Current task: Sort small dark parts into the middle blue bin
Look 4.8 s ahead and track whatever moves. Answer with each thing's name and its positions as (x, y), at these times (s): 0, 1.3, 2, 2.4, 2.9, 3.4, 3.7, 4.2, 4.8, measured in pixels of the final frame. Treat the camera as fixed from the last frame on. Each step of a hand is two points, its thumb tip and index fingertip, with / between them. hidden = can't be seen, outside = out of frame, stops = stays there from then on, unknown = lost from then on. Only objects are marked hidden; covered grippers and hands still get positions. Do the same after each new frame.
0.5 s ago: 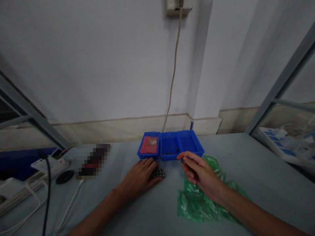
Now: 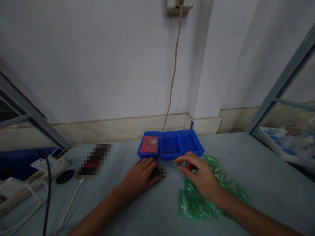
small dark metal part: (178, 164) (182, 161) (183, 157) (182, 158) (183, 158) (184, 158) stops
left hand: (163, 178)/(157, 172) (162, 177)/(160, 171) (163, 178)/(163, 167) (164, 178)/(166, 167) (163, 178)/(166, 170) (164, 178)/(166, 175) (164, 179)/(167, 176) (165, 180)/(166, 178) (164, 179)/(166, 174)
right hand: (178, 166)/(175, 163) (182, 156)/(179, 159) (181, 158)/(181, 156) (182, 156)/(180, 155) (183, 156)/(179, 156) (184, 155)/(180, 156) (185, 153)/(181, 154) (185, 152)/(181, 155) (182, 156)/(183, 151)

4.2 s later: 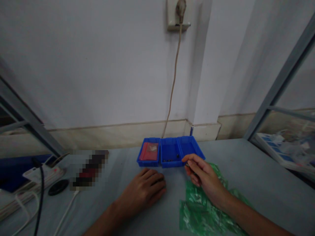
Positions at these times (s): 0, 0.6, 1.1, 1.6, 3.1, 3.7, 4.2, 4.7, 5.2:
small dark metal part: (187, 165) (186, 163) (183, 170) (180, 173) (180, 172) (182, 170) (181, 172) (187, 165) (183, 169)
left hand: (166, 189)/(167, 187) (165, 189)/(167, 183) (165, 189)/(169, 179) (164, 188)/(167, 175) stops
right hand: (187, 159)/(183, 162) (184, 164)/(184, 158) (184, 163)/(178, 168) (178, 176)/(181, 173) (180, 172)/(181, 171) (182, 166)/(183, 173) (182, 174)/(182, 171) (187, 164)/(188, 172) (184, 165)/(182, 171)

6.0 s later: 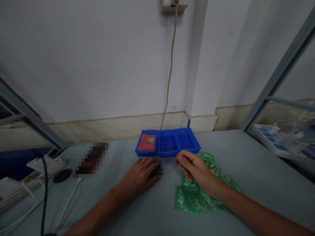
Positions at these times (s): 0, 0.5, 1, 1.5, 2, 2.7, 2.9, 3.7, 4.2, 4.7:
small dark metal part: (178, 159) (184, 159) (176, 162) (184, 157) (178, 158) hidden hidden hidden hidden hidden
small dark metal part: hidden hidden hidden hidden hidden hidden hidden (171, 177) (178, 156) (183, 156)
right hand: (178, 155)/(177, 165) (180, 150)/(186, 165) (175, 165)/(177, 165) (181, 149)/(185, 164) (178, 159)/(178, 160) (182, 155)/(175, 150) (181, 157)/(173, 150) (172, 180)/(170, 180) (178, 153)/(178, 157) (180, 149)/(186, 161)

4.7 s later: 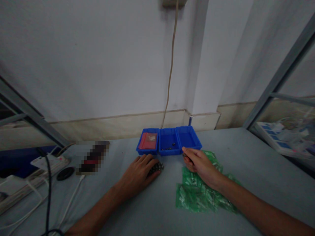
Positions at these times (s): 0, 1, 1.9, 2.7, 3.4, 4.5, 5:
small dark metal part: (184, 155) (182, 156) (177, 159) (182, 159) (173, 170) (175, 164) (177, 160)
right hand: (181, 147)/(187, 159) (181, 149)/(182, 159) (175, 160)/(177, 159) (179, 153)/(184, 166) (171, 175)/(175, 169) (174, 166)/(177, 163) (177, 157)/(179, 162)

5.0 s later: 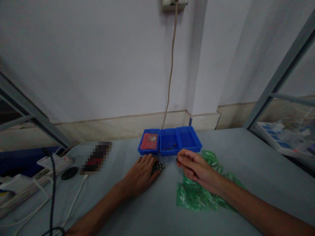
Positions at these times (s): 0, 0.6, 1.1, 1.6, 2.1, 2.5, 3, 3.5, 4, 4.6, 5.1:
small dark metal part: (177, 160) (184, 155) (185, 153) (182, 154) (177, 158) (184, 154) (186, 155) (185, 156) (185, 156) (186, 155) (187, 154)
right hand: (177, 157)/(179, 161) (182, 149)/(186, 162) (184, 147)/(185, 158) (180, 151)/(183, 154) (175, 160)/(179, 159) (183, 149)/(182, 157) (183, 148)/(189, 162) (182, 148)/(188, 162) (182, 148)/(189, 162) (183, 147)/(189, 161) (185, 146)/(190, 160)

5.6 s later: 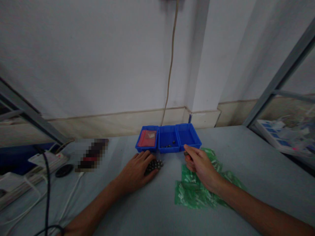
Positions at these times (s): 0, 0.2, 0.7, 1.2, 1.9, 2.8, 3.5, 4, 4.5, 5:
small dark metal part: (186, 153) (185, 154) (184, 151) (177, 156) (181, 156) (174, 159) (177, 152) (176, 155) (180, 155) (177, 156)
right hand: (184, 145)/(188, 159) (184, 145)/(188, 159) (183, 145)/(186, 156) (174, 158)/(178, 157) (179, 153)/(177, 155) (173, 160)/(172, 157) (176, 153)/(174, 150) (174, 157)/(175, 155) (179, 149)/(176, 153) (176, 158)/(175, 156)

